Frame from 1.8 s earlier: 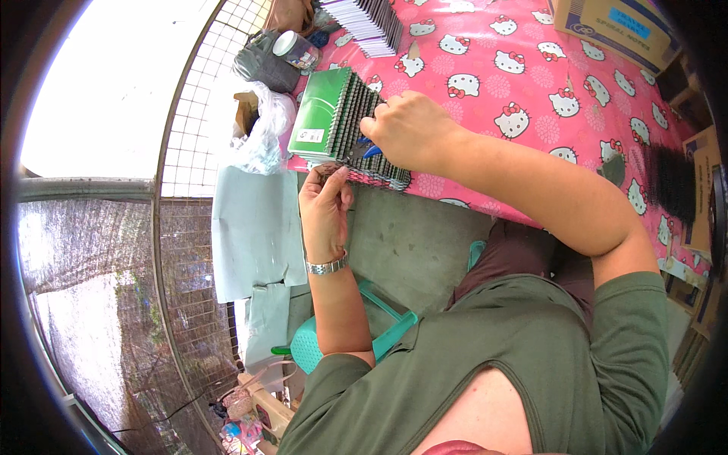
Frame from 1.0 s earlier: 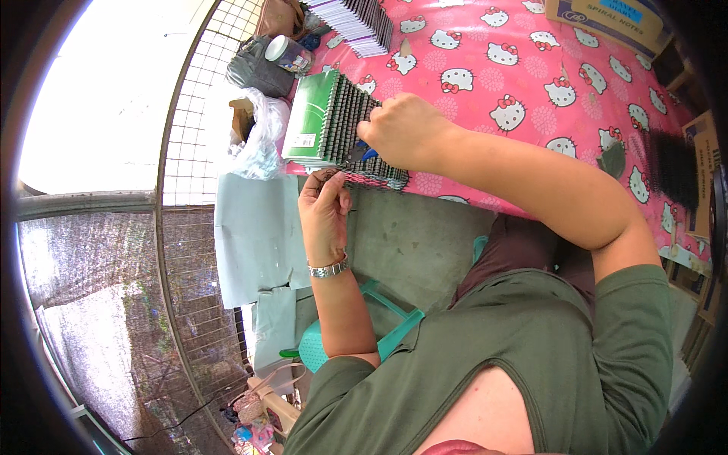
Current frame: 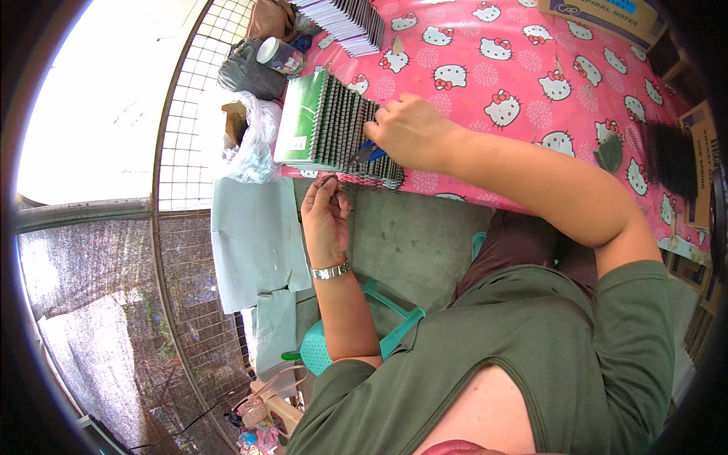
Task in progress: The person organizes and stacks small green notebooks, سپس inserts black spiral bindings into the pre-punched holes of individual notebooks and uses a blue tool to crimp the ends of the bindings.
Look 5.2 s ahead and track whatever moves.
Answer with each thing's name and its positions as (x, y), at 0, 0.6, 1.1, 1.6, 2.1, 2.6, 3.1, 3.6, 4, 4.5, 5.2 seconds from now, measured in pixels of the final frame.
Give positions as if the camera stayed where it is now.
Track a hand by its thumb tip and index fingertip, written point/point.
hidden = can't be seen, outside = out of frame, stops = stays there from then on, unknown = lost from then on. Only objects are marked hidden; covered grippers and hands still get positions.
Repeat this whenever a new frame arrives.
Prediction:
blue-handled cutting pliers: (369, 152) (368, 160) (368, 164) (371, 164) (381, 161) (383, 159) (383, 160) (383, 167) (384, 169) (388, 171) (391, 171)
bunch of black spiral binding offcuts: (326, 181) (336, 181) (337, 183) (339, 184) (341, 185) (345, 188) (348, 187) (353, 187) (356, 187) (359, 189) (363, 187)
left hand: (334, 179)/(334, 179) (347, 180)/(343, 175) (348, 181)/(344, 175) (350, 181)/(345, 176) (356, 181)/(349, 177) (352, 181)/(346, 178) (364, 181)/(355, 178) (367, 181)/(359, 177) (371, 182)/(361, 178) stops
right hand: (384, 138)/(384, 135) (381, 145)/(381, 140) (382, 148)/(381, 143) (387, 150)/(388, 146) (395, 150)/(397, 146) (393, 146)/(395, 141) (392, 145)/(392, 140) (394, 153)/(396, 149) (395, 154)/(396, 149) (400, 158)/(405, 159) (402, 157)/(405, 154)

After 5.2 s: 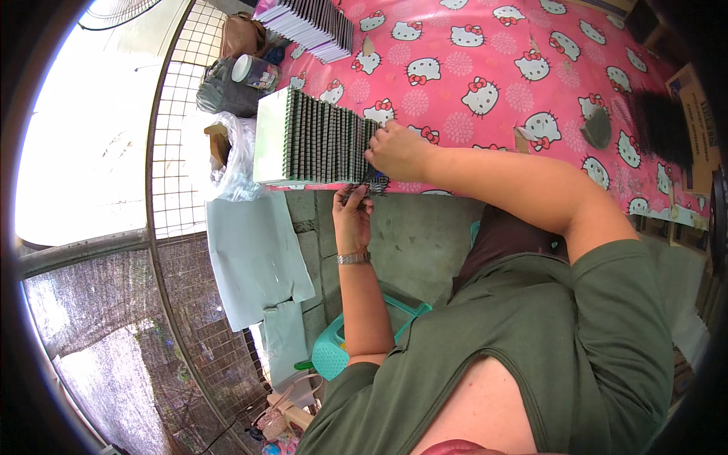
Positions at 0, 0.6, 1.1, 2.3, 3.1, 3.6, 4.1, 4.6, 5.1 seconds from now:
blue-handled cutting pliers: (374, 174) (381, 176) (385, 175) (390, 179) (393, 176) (392, 176) (431, 155) (460, 161) (457, 161)
bunch of black spiral binding offcuts: (349, 193) (356, 193) (359, 194) (369, 193) (372, 191) (373, 192) (373, 198) (296, 215) (207, 160)
left hand: (361, 188)/(352, 184) (370, 188)/(359, 184) (373, 188)/(361, 186) (384, 189)/(370, 186) (389, 189)/(371, 186) (388, 190)/(372, 186) (381, 195)/(368, 189) (280, 226)/(287, 209) (189, 187)/(204, 172)
right hand: (383, 159)/(387, 156) (390, 166)/(394, 164) (395, 166)/(398, 164) (400, 165)/(404, 164) (402, 164)/(405, 163) (400, 165)/(402, 159) (440, 156)/(435, 145) (464, 160)/(466, 149) (462, 162)/(464, 151)

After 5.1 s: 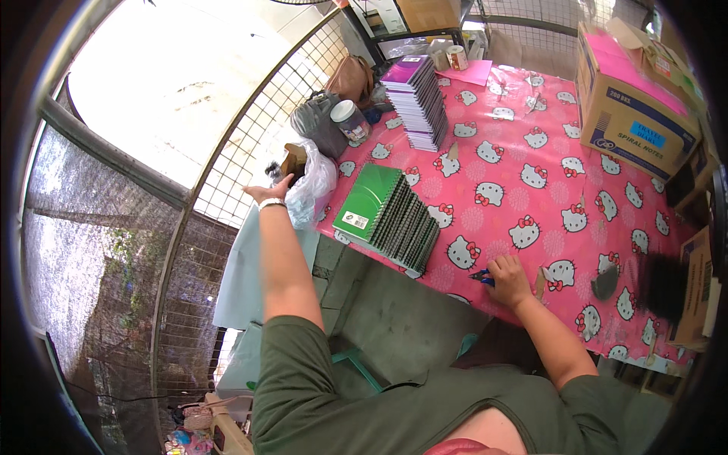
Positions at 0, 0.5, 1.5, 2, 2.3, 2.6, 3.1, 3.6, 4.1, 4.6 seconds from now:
blue-handled cutting pliers: (483, 278) (461, 260) (404, 250) (403, 256) (410, 251) (412, 252) (410, 253) (414, 254) stops
left hand: (247, 185)/(265, 180) (377, 169)/(373, 162) (387, 222)/(391, 188) (385, 223)/(395, 184) (387, 226)/(400, 183) stops
right hand: (487, 280)/(492, 271) (462, 272)/(467, 252) (402, 267)/(399, 244) (405, 266)/(399, 252) (410, 263)/(405, 246) (412, 263)/(407, 250) (413, 263)/(408, 248) (412, 269)/(406, 249) (407, 266)/(402, 256) (414, 263)/(412, 248)

